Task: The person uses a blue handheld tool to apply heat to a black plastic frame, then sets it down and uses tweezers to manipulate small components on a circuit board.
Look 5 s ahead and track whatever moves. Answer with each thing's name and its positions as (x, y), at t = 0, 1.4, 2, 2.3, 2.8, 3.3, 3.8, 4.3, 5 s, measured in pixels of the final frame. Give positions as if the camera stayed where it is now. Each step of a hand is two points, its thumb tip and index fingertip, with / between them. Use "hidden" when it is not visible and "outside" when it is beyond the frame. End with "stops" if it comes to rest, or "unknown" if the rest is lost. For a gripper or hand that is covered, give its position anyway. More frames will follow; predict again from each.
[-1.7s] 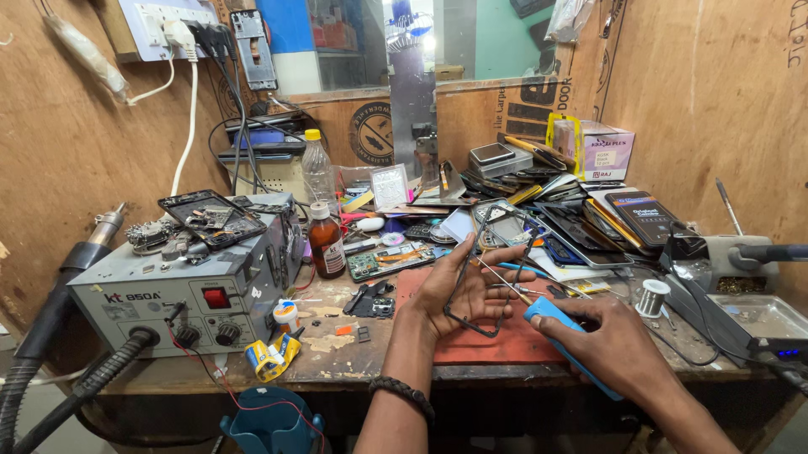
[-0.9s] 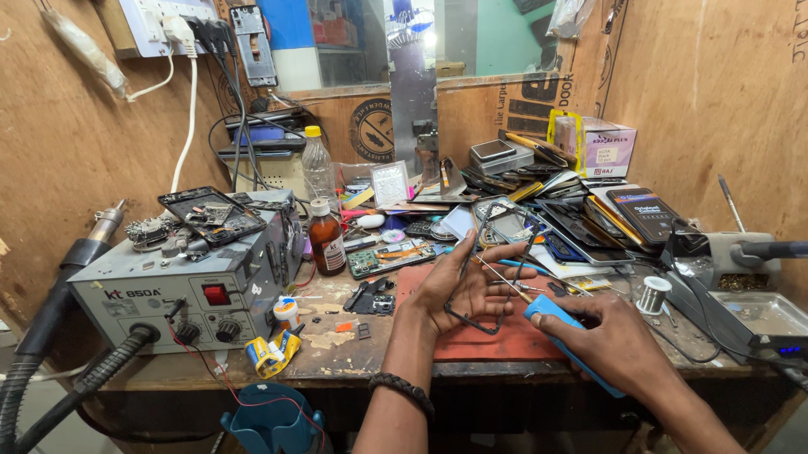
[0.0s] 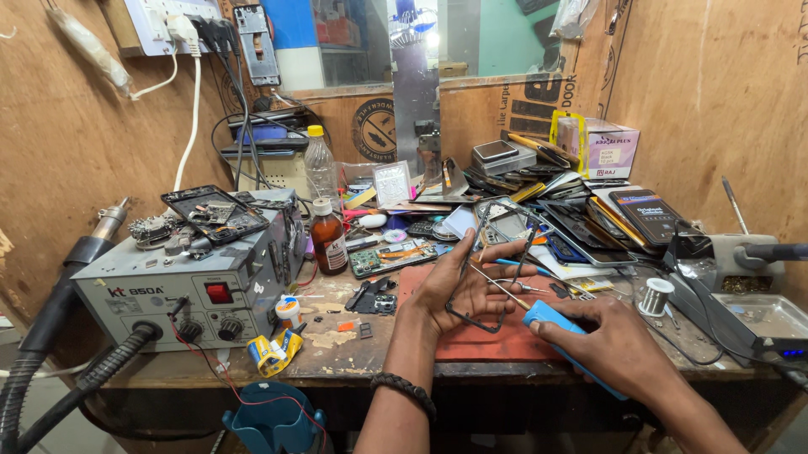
left hand: (470, 226)/(525, 246) (461, 220)/(520, 238) (460, 220)/(519, 236) (459, 219)/(517, 232) (467, 221)/(522, 241) stops
right hand: (532, 323)/(540, 310) (523, 337)/(538, 325) (521, 348)/(535, 329) (530, 342)/(541, 332) (538, 319)/(549, 312) stops

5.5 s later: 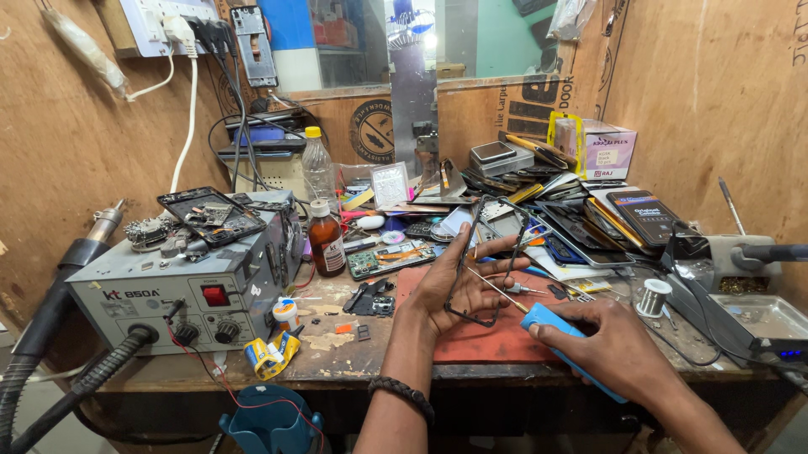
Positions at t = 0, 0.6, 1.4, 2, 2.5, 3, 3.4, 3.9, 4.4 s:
black plastic phone frame: (486, 262) (485, 259) (488, 264) (486, 263) (467, 250) (458, 247) (418, 243) stops
blue handheld tool with metal tip: (567, 346) (568, 343) (567, 344) (567, 346) (561, 343) (559, 343) (550, 354) stops
left hand: (461, 222)/(517, 241) (458, 222)/(513, 238) (467, 223)/(519, 245) (461, 221)/(517, 241) (433, 216)/(489, 219) (423, 218)/(477, 214) (373, 238)/(433, 218) (372, 237)/(429, 216) (372, 236)/(427, 215)
right hand: (529, 325)/(538, 313) (533, 321)/(542, 312) (532, 321)/(541, 311) (530, 327)/(540, 314) (526, 349)/(534, 325) (523, 350)/(534, 326) (512, 333)/(524, 334) (513, 336)/(518, 336) (519, 339)/(526, 342)

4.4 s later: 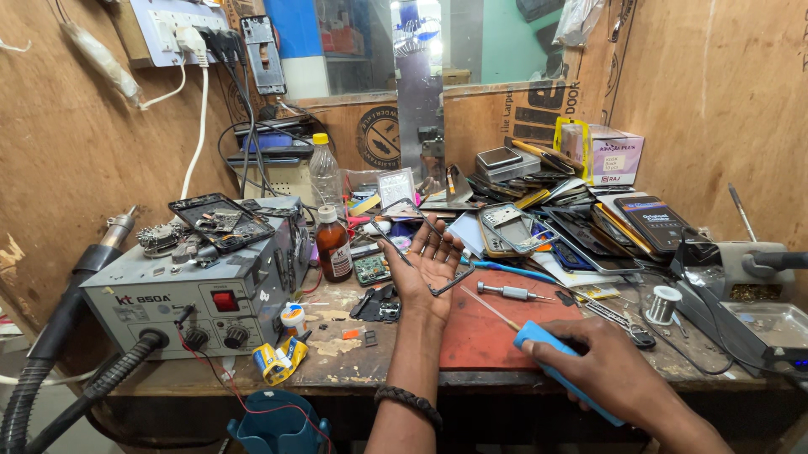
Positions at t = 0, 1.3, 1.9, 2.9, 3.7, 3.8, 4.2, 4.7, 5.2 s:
black plastic phone frame: (422, 246) (426, 243) (425, 243) (430, 242) (435, 242) stops
left hand: (378, 240)/(433, 219) (380, 235)/(437, 213) (381, 235)/(437, 213) (384, 230)/(443, 209) (390, 225)/(450, 208) (392, 226)/(451, 209) (387, 229)/(446, 212) (384, 230)/(444, 213) (388, 224)/(456, 208)
right hand: (525, 344)/(532, 347) (521, 341)/(526, 343) (515, 344)/(519, 336) (513, 356)/(522, 335) (510, 363)/(520, 342) (510, 363)/(521, 341) (511, 363)/(522, 344) (512, 361)/(523, 343) (516, 365)/(524, 352)

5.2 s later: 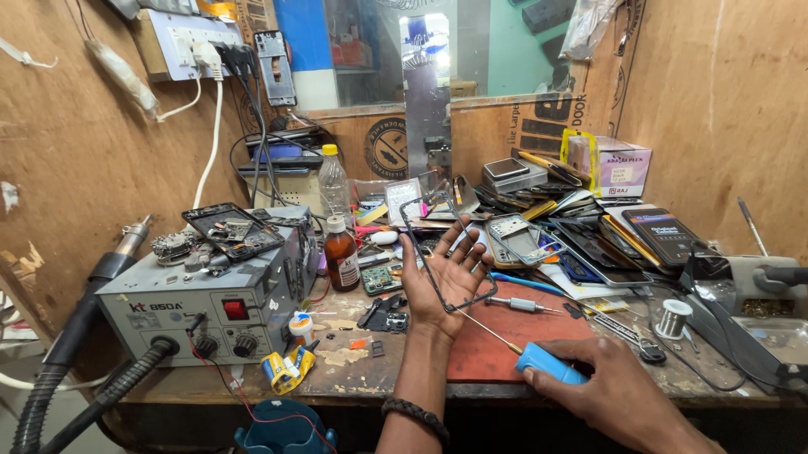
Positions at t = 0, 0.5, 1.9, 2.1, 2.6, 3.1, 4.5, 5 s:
black plastic phone frame: (447, 252) (495, 276) (518, 296) (516, 296) (514, 299) (474, 267) stops
blue handheld tool with metal tip: (561, 372) (602, 360) (574, 356) (569, 357) (572, 359) (599, 375) (625, 372) (628, 374)
left hand: (397, 234)/(465, 219) (458, 231)/(527, 247) (497, 248)/(552, 284) (499, 250)/(551, 288) (499, 248)/(549, 289) (434, 240)/(495, 245) (448, 242)/(510, 257) (440, 243)/(503, 253)
right hand: (526, 377)/(533, 365) (583, 309)/(576, 340) (512, 344)/(547, 332) (512, 349)/(547, 335) (515, 351)/(541, 322) (564, 343)/(575, 355) (582, 351)/(589, 355) (586, 350)/(588, 350)

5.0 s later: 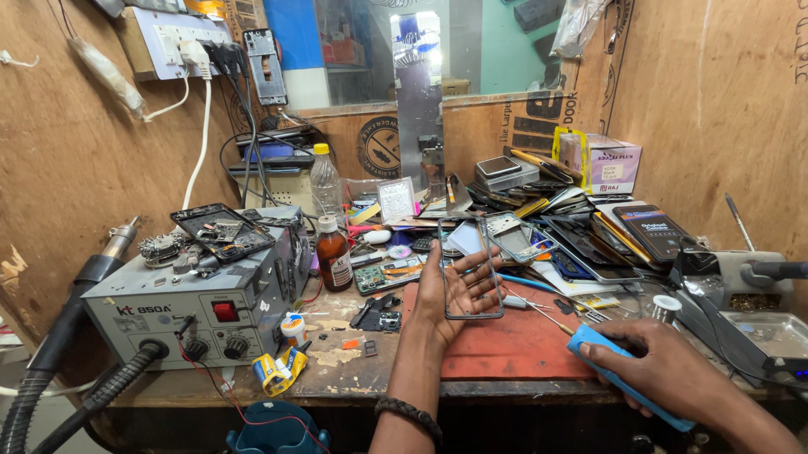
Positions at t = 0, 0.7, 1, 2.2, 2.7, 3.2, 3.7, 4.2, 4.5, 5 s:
black plastic phone frame: (470, 267) (447, 261) (445, 261) (449, 263) (450, 262) (451, 264) (451, 263) (477, 314) stops
left hand: (432, 242)/(495, 251) (405, 242)/(466, 237) (400, 244)/(462, 235) (406, 242)/(467, 239) (407, 241)/(470, 239) (409, 242)/(471, 240) (408, 241)/(472, 238) (446, 264)/(425, 266) (491, 306)/(497, 297) (496, 301)/(488, 294)
right hand: (577, 347)/(579, 347) (568, 346)/(573, 354) (566, 349)/(573, 360) (567, 347)/(566, 345) (566, 348)/(565, 351) (566, 351)/(564, 348) (565, 354)/(563, 351) (576, 341)/(580, 364) (562, 345)/(586, 376) (561, 349)/(579, 377)

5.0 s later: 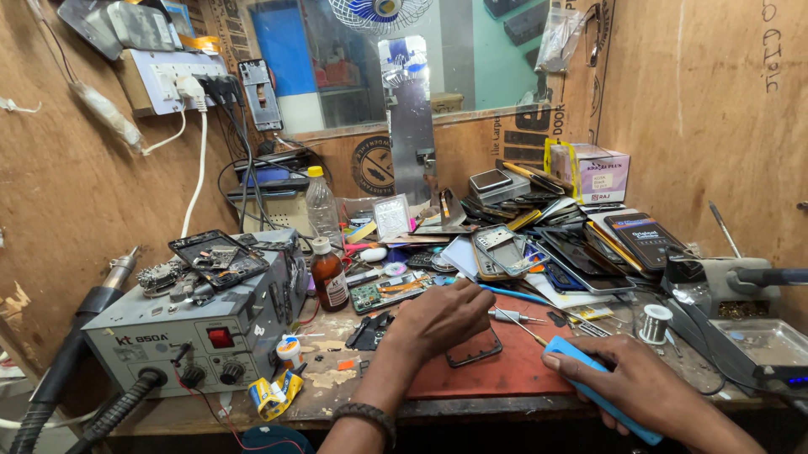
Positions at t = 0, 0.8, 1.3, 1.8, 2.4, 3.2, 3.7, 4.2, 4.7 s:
black plastic phone frame: (470, 338) (470, 338) (470, 338) (440, 302) (488, 325) (464, 316) (473, 316) stops
blue handheld tool with metal tip: (593, 382) (601, 391) (597, 387) (597, 384) (581, 344) (571, 371) (567, 375) stops
left hand: (485, 315)/(477, 307) (419, 277)/(418, 278) (420, 297)/(408, 298) (431, 279)/(420, 286) (485, 310)/(473, 302) (454, 294)/(449, 284) stops
right hand: (548, 360)/(569, 387) (556, 361)/(570, 381) (560, 359)/(562, 367) (563, 354)/(578, 376) (547, 324)/(555, 317) (551, 339)/(556, 341) (537, 339)/(546, 343) stops

